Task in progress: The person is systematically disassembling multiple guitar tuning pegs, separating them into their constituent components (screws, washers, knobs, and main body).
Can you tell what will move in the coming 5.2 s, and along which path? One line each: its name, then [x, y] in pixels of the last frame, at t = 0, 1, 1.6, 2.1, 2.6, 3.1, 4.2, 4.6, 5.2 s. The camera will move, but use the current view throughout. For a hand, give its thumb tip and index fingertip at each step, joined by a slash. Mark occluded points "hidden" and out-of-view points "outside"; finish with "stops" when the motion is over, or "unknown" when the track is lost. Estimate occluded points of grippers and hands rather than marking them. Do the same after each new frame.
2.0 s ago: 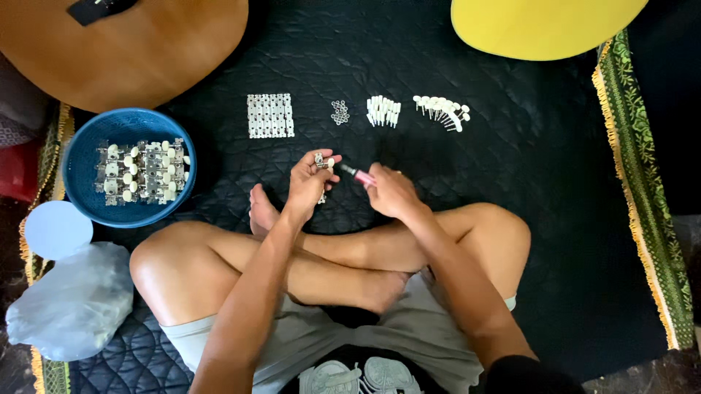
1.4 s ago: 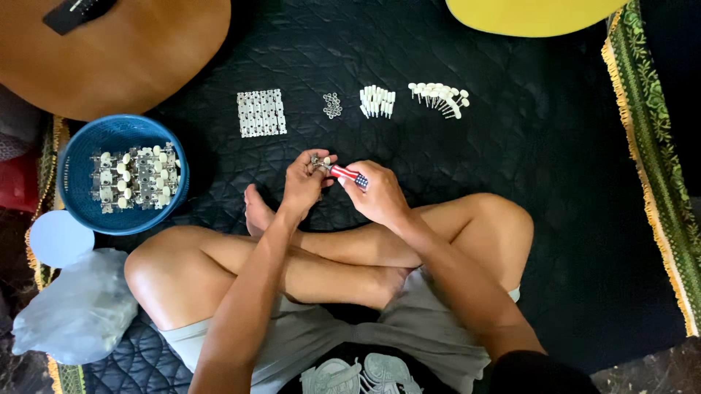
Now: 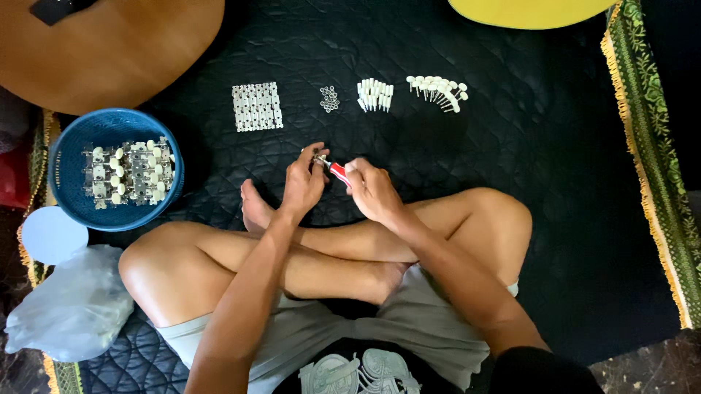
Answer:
right hand: [347, 170]/[347, 163] [345, 177]/[340, 167] [348, 167]/[352, 157] [347, 169]/[347, 157] [345, 170]/[348, 153] [343, 171]/[351, 150] [350, 171]/[353, 149] stops

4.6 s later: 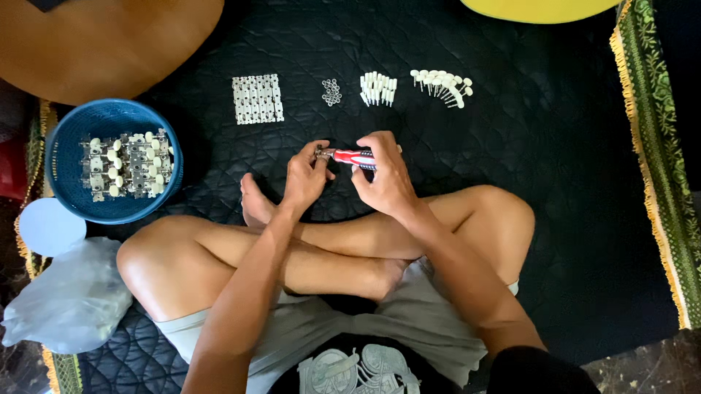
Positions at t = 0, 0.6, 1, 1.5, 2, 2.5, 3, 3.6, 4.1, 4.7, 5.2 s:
flag-patterned screwdriver: [353, 158] [350, 159] [349, 153] [347, 158] [351, 161] [348, 158] [350, 159] [350, 159] [352, 161] [354, 180] [370, 198]
metal tuner base plate: [322, 155] [321, 156] [319, 154] [319, 154] [320, 156] [317, 156] [319, 155] [319, 156] [320, 156] [319, 170] [328, 182]
tuning key with white knob: hidden hidden hidden hidden hidden hidden hidden hidden hidden [330, 156] [344, 169]
left hand: [322, 158]/[327, 145] [322, 156]/[327, 144] [319, 152]/[324, 141] [322, 154]/[326, 143] [320, 156]/[324, 144] [318, 157]/[323, 144] [318, 156]/[324, 143] [318, 155]/[323, 144] [319, 157]/[325, 144] [328, 156]/[332, 145] [342, 167]/[348, 156]
right hand: [353, 167]/[358, 143] [352, 162]/[360, 142] [346, 166]/[354, 144] [361, 157]/[359, 152] [353, 162]/[358, 151] [355, 166]/[354, 147] [351, 170]/[352, 148] [351, 170]/[347, 158] [354, 171]/[349, 156] [360, 190]/[361, 180] [351, 160]/[343, 154]

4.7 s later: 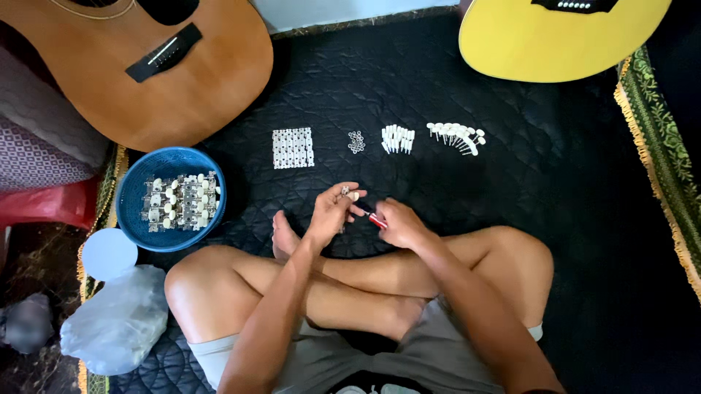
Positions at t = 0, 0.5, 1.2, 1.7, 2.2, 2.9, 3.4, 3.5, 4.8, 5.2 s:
flag-patterned screwdriver: [376, 219] [390, 233] stops
metal tuner base plate: [344, 208] [352, 219] [353, 227] [355, 231] [353, 232] [353, 227] [352, 221] [351, 220] [348, 222] [353, 214]
tuning key with white knob: [354, 196] [366, 207] [368, 216] [370, 218] [370, 218] [370, 216] [369, 208] [367, 207] [365, 211] [366, 200]
small metal tuner gear: hidden hidden hidden hidden hidden [374, 163] [363, 154] [363, 153] hidden hidden
left hand: [352, 195]/[356, 186] [365, 206]/[371, 197] [367, 214]/[376, 205] [370, 220]/[378, 206] [367, 222]/[378, 207] [368, 218]/[377, 206] [364, 211]/[372, 196] [362, 211]/[371, 196] [363, 219]/[376, 199] [360, 207]/[366, 191]
right hand: [381, 228]/[382, 219] [373, 199]/[366, 193] [370, 210]/[364, 207] [372, 210]/[365, 210] [372, 209]/[370, 217] [376, 164]/[373, 161] [366, 153]/[364, 153] [367, 153]/[362, 152] [370, 195]/[366, 188] [416, 161]/[410, 150]

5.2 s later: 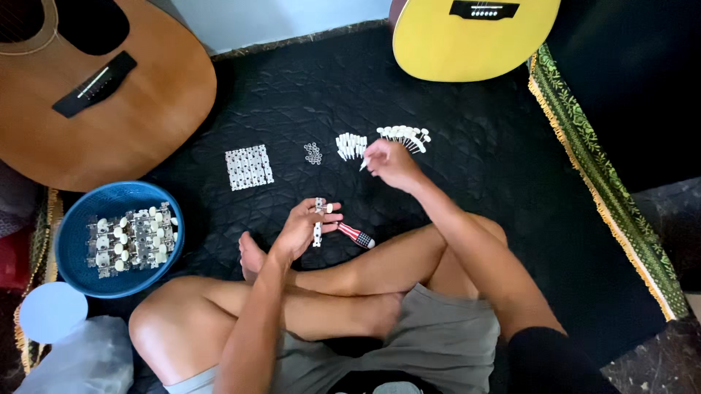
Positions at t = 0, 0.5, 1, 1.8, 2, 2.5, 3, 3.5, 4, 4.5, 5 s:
metal tuner base plate: [318, 223] [316, 220] [316, 218] [311, 215] [312, 215] [315, 215] [312, 213] [313, 213] [304, 208] [286, 194] [278, 163]
tuning key with white knob: [329, 208] [329, 206] [332, 206] [324, 202] [324, 202] [330, 194] [438, 128] [430, 140] hidden hidden hidden
white tuner string post: [364, 164] [374, 151] [368, 149] [369, 151] [369, 151] [369, 151] [369, 151] [369, 151] [369, 151] hidden hidden
left hand: [324, 215]/[327, 199] [323, 211]/[325, 199] [324, 210]/[328, 199] [317, 208]/[321, 200] [318, 208]/[321, 200] [321, 209]/[325, 202] [319, 206]/[322, 198] [315, 206]/[320, 197] [304, 206]/[306, 193] [284, 199]/[285, 186] [259, 197]/[250, 197]
right hand: [369, 164]/[363, 154] [378, 146]/[374, 141] [373, 148]/[366, 144] [325, 204]/[322, 199] [326, 203]/[320, 198] [333, 198]/[327, 194] [442, 126]/[446, 121] [439, 142]/[436, 137] [414, 128]/[414, 129] [295, 214]/[290, 211] [283, 174]/[285, 174]

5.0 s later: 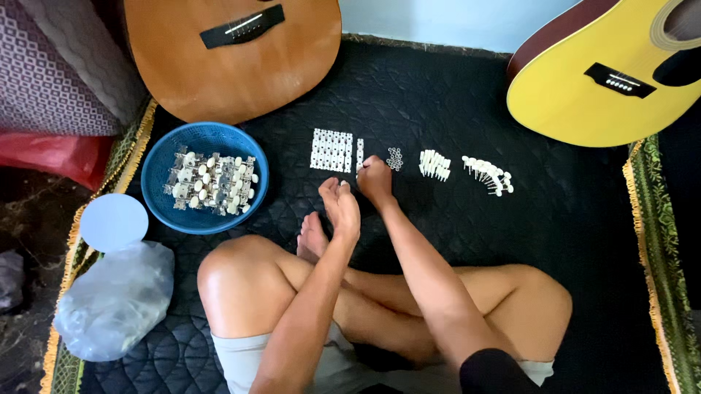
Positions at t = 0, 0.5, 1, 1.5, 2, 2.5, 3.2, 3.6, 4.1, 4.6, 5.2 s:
three-peg guitar tuner assembly: hidden hidden hidden hidden [227, 185] [229, 184] [414, 228] [402, 216] [402, 216] [409, 217] [412, 220]
left hand: [345, 183]/[332, 179] [348, 183]/[337, 180] [345, 183]/[337, 181] [347, 185]/[339, 183] [348, 188]/[343, 184] [343, 189]/[339, 186] [410, 224]/[416, 205] [397, 213]/[396, 195] [398, 210]/[395, 196] [402, 209]/[401, 197] [414, 214]/[413, 192]
right hand: [363, 167]/[364, 167] [354, 163]/[357, 158] [357, 163]/[357, 157] [278, 156]/[269, 149] [238, 195]/[209, 188] [240, 185]/[228, 184] [425, 243]/[415, 229] [417, 223]/[411, 214] [404, 227]/[406, 213] [410, 221]/[406, 213] [413, 223]/[409, 220]

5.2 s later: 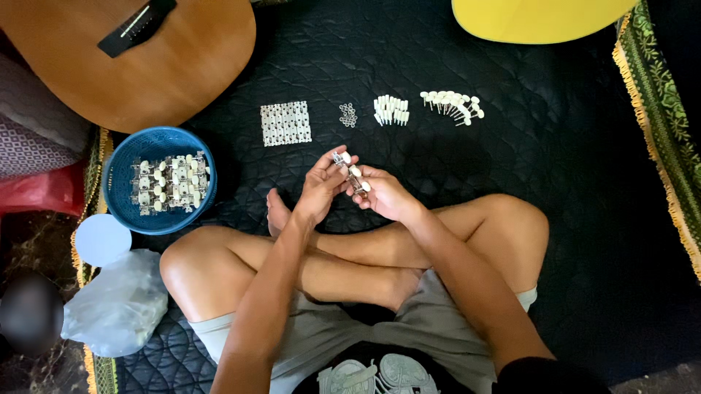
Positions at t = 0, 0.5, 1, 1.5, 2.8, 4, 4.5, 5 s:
flag-patterned screwdriver: hidden hidden hidden [371, 197] [361, 178] [360, 187] [359, 184] [360, 178]
three-peg guitar tuner assembly: [352, 175] [346, 176] [343, 176] [330, 172] [335, 169] stops
left hand: [348, 168]/[344, 147] [343, 167]/[342, 147] [345, 170]/[343, 151] [329, 164]/[329, 147] [336, 172]/[341, 154] stops
right hand: [357, 178]/[351, 176] [358, 177]/[354, 176] [352, 183]/[347, 183] [373, 213]/[380, 192] [357, 184]/[357, 174] [360, 178]/[356, 186] [359, 188]/[353, 171] [357, 180]/[363, 164]

